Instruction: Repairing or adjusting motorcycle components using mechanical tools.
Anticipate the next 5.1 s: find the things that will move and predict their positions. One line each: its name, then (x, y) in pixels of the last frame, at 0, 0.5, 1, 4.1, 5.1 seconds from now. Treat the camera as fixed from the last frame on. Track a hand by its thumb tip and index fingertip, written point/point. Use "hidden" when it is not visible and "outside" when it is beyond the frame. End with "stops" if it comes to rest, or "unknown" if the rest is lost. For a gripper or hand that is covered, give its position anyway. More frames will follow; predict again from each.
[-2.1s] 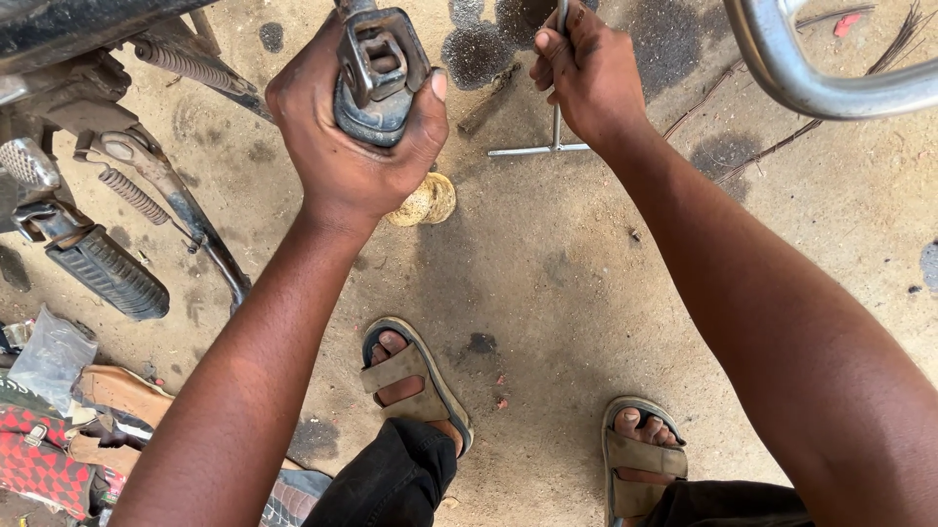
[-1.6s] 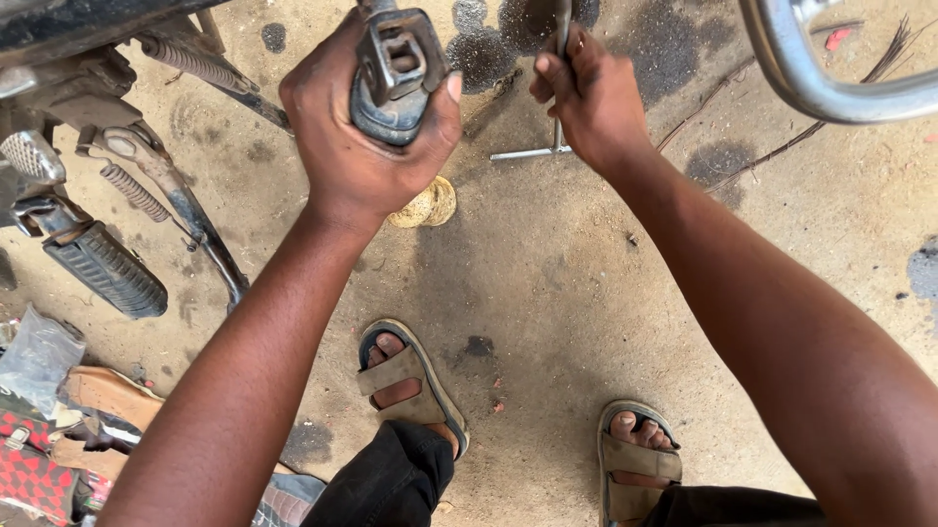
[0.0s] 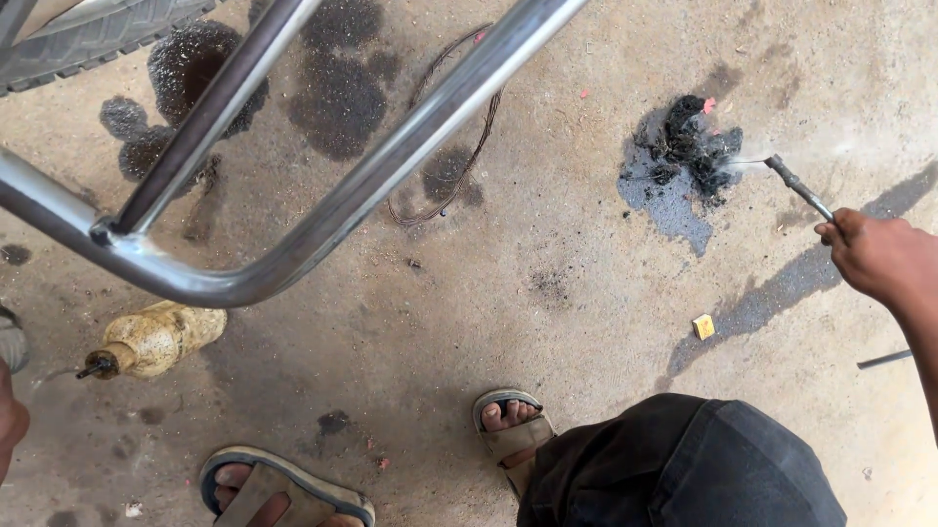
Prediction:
metal T-handle socket wrench: (830, 217) (833, 202) (760, 229) (381, 273) (381, 273)
right hand: (819, 227)/(838, 237) (834, 219)/(854, 227) (739, 227)/(732, 215) outside outside

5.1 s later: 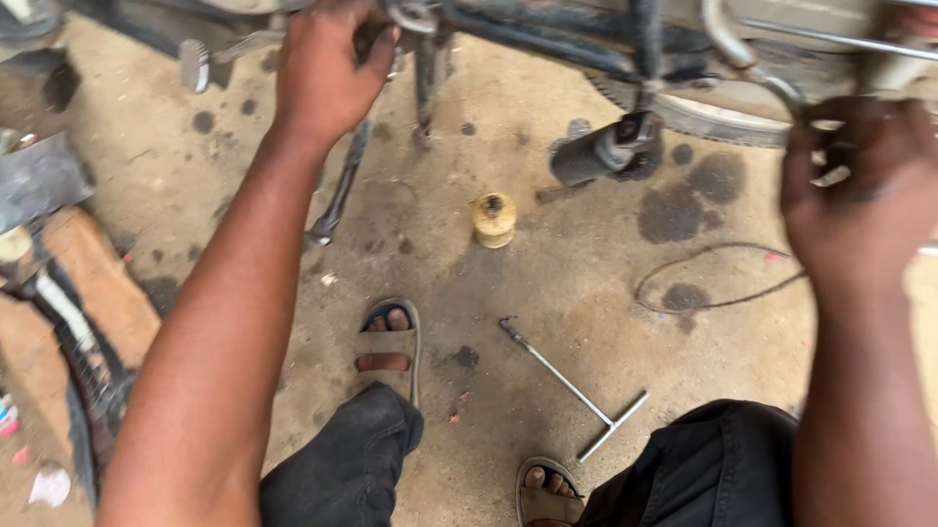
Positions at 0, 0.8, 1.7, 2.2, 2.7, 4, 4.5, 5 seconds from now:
left hand: (389, 37)/(382, 31) (407, 78)/(393, 43) (411, 80)/(400, 48) (411, 85)/(400, 44) (411, 89)/(400, 40) (404, 91)/(391, 38) (402, 94)/(394, 36) (404, 87)/(392, 46)
right hand: (795, 144)/(818, 121) (652, 178)/(648, 133) (637, 224)/(636, 206) (620, 254)/(618, 228) (605, 261)/(610, 252) (639, 226)/(638, 189) (653, 245)/(648, 169) (642, 256)/(644, 157)

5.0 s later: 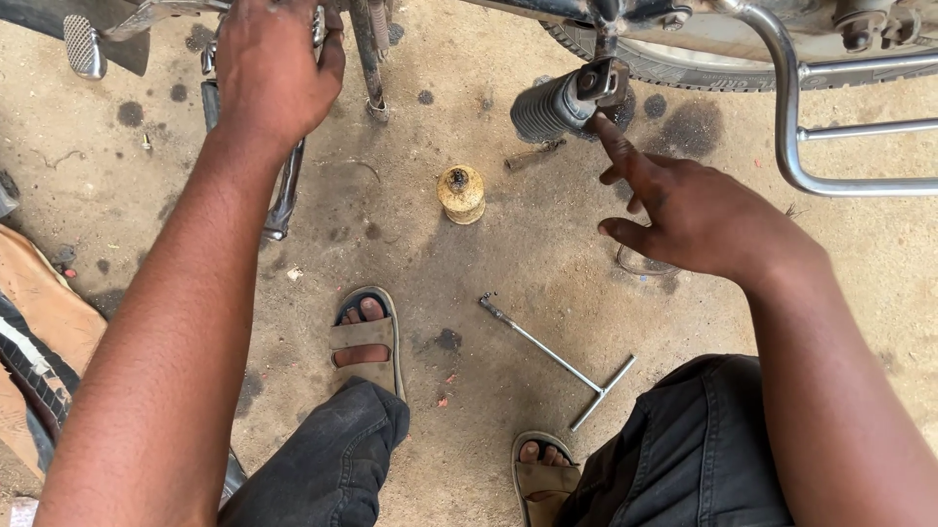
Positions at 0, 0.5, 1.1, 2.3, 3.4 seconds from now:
left hand: (333, 49)/(312, 1) (333, 50)/outside (331, 53)/(304, 22) (336, 63)/outside (311, 34)/outside
right hand: (603, 222)/(600, 114) (595, 206)/(591, 129) (619, 205)/(586, 203) (572, 235)/(561, 217) (616, 167)/(612, 144)

